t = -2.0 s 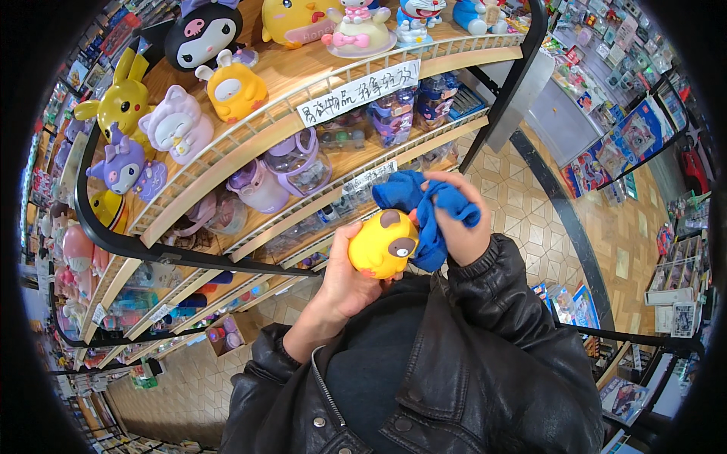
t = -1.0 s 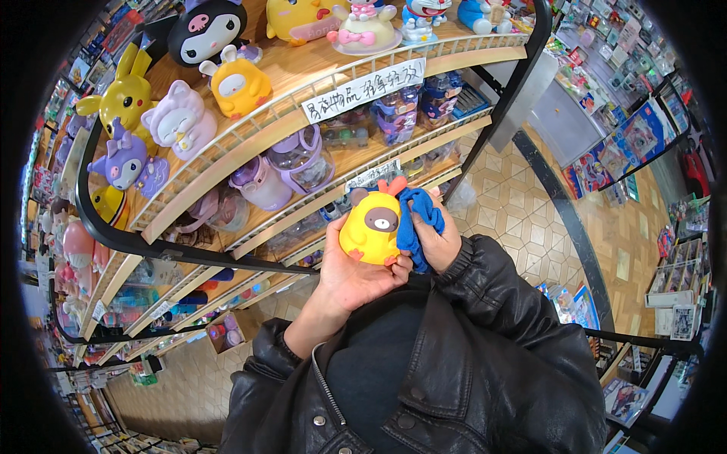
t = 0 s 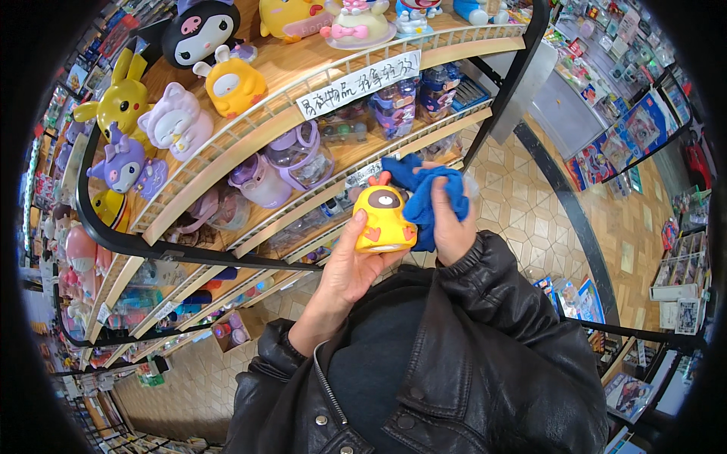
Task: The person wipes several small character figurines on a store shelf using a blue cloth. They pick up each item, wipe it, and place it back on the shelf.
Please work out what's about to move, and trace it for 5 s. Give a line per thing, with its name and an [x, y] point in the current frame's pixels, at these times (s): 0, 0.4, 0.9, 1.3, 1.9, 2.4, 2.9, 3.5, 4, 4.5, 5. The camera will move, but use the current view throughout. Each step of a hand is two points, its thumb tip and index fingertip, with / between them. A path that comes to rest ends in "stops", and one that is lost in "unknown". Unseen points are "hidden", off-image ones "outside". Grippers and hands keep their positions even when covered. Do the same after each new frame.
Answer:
blue cloth: [432, 199] [393, 221] [414, 210] [454, 202] [429, 223] [437, 217] [454, 204] [434, 226] [417, 235] [428, 233] [434, 220]
yellow bear figurine in chicken costume: [383, 218] [373, 231] [390, 238] [387, 225] [381, 226] [391, 233] [394, 228] [389, 228] [384, 232] [382, 228] [388, 221]
left hand: [356, 204]/[386, 194] [343, 205]/[392, 206] [364, 213]/[402, 211] [403, 267]/[375, 175] [404, 272]/[375, 202] [412, 278]/[379, 203] [418, 271]/[384, 202] [408, 266]/[388, 205] [417, 285]/[384, 203] [405, 268]/[378, 200] [358, 224]/[387, 197]
right hand: [437, 177]/[425, 166] [387, 232]/[379, 207] [424, 198]/[424, 188] [493, 170]/[448, 164] [412, 226]/[398, 176] [419, 216]/[407, 185] [456, 214]/[418, 171] [416, 228]/[406, 176] [400, 270]/[385, 201] [405, 251]/[388, 210] [421, 199]/[399, 186]

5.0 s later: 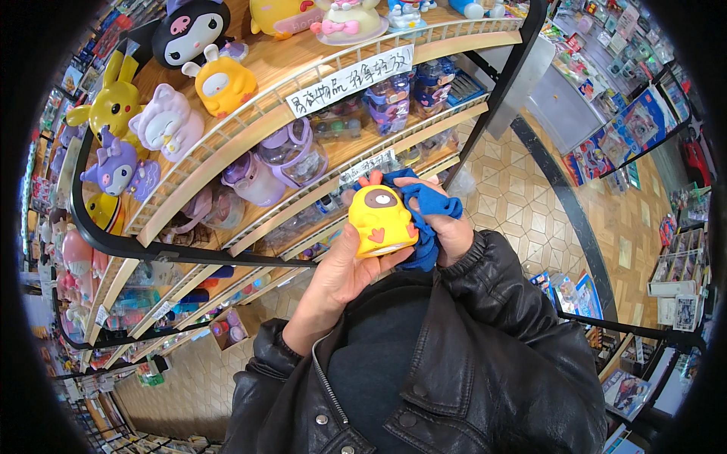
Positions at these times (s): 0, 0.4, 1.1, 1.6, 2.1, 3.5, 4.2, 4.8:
blue cloth: [427, 218] [413, 225] [421, 217] [412, 222] [425, 215] [390, 94] [275, 55] [285, 74]
yellow bear figurine in chicken costume: [381, 219] [368, 217] [363, 221] [364, 220] [370, 221] [321, 190] [275, 238] [283, 232]
left hand: [350, 224]/[380, 194] [351, 219]/[371, 194] [324, 200]/[378, 199] [319, 201]/[374, 198] [353, 244]/[372, 203] [358, 219]/[309, 151] [301, 257]/[268, 206] [307, 253]/[275, 198]
right hand: [414, 197]/[392, 183] [391, 235]/[379, 190] [434, 179]/[391, 175] [411, 202]/[381, 180] [428, 221]/[394, 183] [385, 105]/[394, 47] [289, 66]/[271, 61] [304, 77]/[284, 67]

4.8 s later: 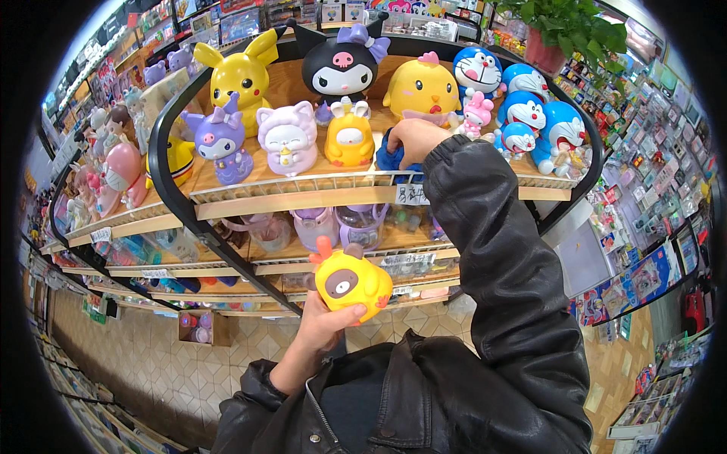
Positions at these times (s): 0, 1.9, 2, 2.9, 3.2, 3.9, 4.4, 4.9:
blue cloth: [391, 154] [579, 241] [579, 241] [529, 213] [450, 149] [438, 148] [441, 158] [441, 231]
yellow bear figurine in chicken costume: [352, 285] [405, 143] stops
pink bunny figurine on cream base: [474, 119] [474, 119] [474, 119] [481, 78] [391, 184] [334, 267] [365, 285] [349, 291]
left hand: [365, 310]/[354, 255] [396, 143]/[398, 109] [401, 137]/[401, 104] [470, 57]/[444, 30] [377, 156]/[345, 123] [318, 254]/[296, 228] [373, 291]/[351, 269] [335, 277]/[319, 259]
right hand: [405, 166]/[392, 148] [584, 259]/[594, 251] [584, 259]/[594, 251] [536, 226]/[550, 201] [454, 140]/[442, 117] [444, 149]/[428, 134] [454, 154]/[436, 141] [457, 254]/[460, 213]

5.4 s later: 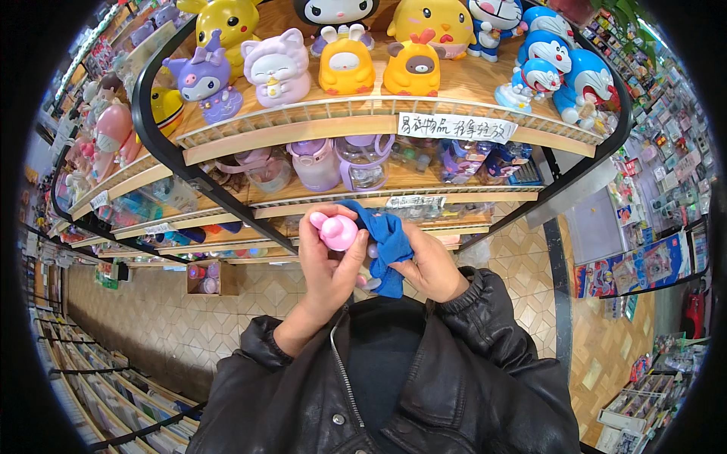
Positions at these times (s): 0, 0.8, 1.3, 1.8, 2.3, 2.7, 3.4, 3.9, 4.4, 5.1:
blue cloth: [386, 243] [430, 250] [417, 221] [401, 256] [444, 248] [449, 239] [415, 249] [407, 260] [409, 265] [428, 272]
pink bunny figurine on cream base: [346, 243] [387, 269] [411, 272] [370, 236] [407, 233] [400, 229] [401, 228] [392, 215] [387, 216] [399, 234]
left hand: [366, 238]/[340, 214] [409, 316]/[414, 310] [414, 289]/[418, 279] [386, 235]/[371, 206] [365, 241]/[377, 209] [396, 278]/[381, 208] [404, 279]/[379, 208] [369, 251]/[385, 210] [358, 235]/[390, 211] [384, 281]/[398, 223]
right hand: [385, 265]/[382, 223] [429, 260]/[430, 238] [425, 232]/[411, 209] [390, 269]/[397, 227] [433, 231]/[443, 199] [437, 227]/[460, 201] [413, 269]/[404, 249] [411, 280]/[403, 258] [415, 273]/[399, 257] [424, 271]/[428, 253]

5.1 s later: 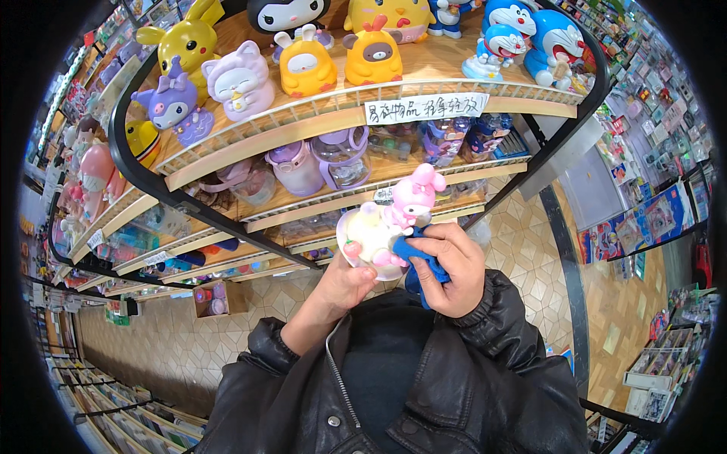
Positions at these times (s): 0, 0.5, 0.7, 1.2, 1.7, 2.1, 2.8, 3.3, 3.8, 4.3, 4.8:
blue cloth: [418, 259] [445, 258] [479, 234] [463, 221] [472, 217] [430, 254] [465, 247] [464, 237] [461, 254] [519, 159] [474, 64]
pink bunny figurine on cream base: [386, 225] [377, 238] [384, 243] [402, 256] [410, 252] [392, 228] [395, 234] [418, 254] [410, 220] [483, 100] [435, 36]
left hand: [374, 274]/[383, 214] [361, 281]/[382, 217] [363, 278]/[385, 209] [393, 288]/[407, 233] [408, 296]/[399, 220] [407, 266]/[349, 207] [406, 263]/[373, 241] [414, 280]/[416, 251] [402, 264]/[388, 183] [405, 218]/[401, 177] [364, 226]/[364, 210]
right hand: [415, 258]/[415, 239] [451, 250]/[453, 227] [511, 229]/[493, 189] [458, 213]/[462, 202] [494, 199]/[476, 192] [439, 225]/[438, 214] [473, 256]/[476, 239] [452, 218]/[459, 213] [451, 242]/[472, 173] [512, 116]/[535, 88] [431, 16]/outside

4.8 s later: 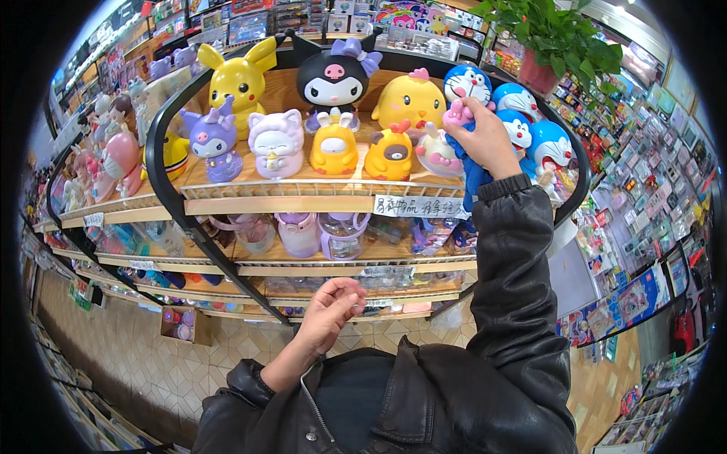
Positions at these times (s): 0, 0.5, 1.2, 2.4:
blue cloth: [471, 173] [471, 173] [387, 266] [375, 306]
left hand: [352, 296]/[355, 283] [349, 294]/[351, 283] [309, 274]/[346, 270] [370, 306]/[379, 298]
right hand: [447, 125]/[458, 104] [446, 131]/[455, 106] [379, 271]/[379, 248] [379, 324]/[386, 287]

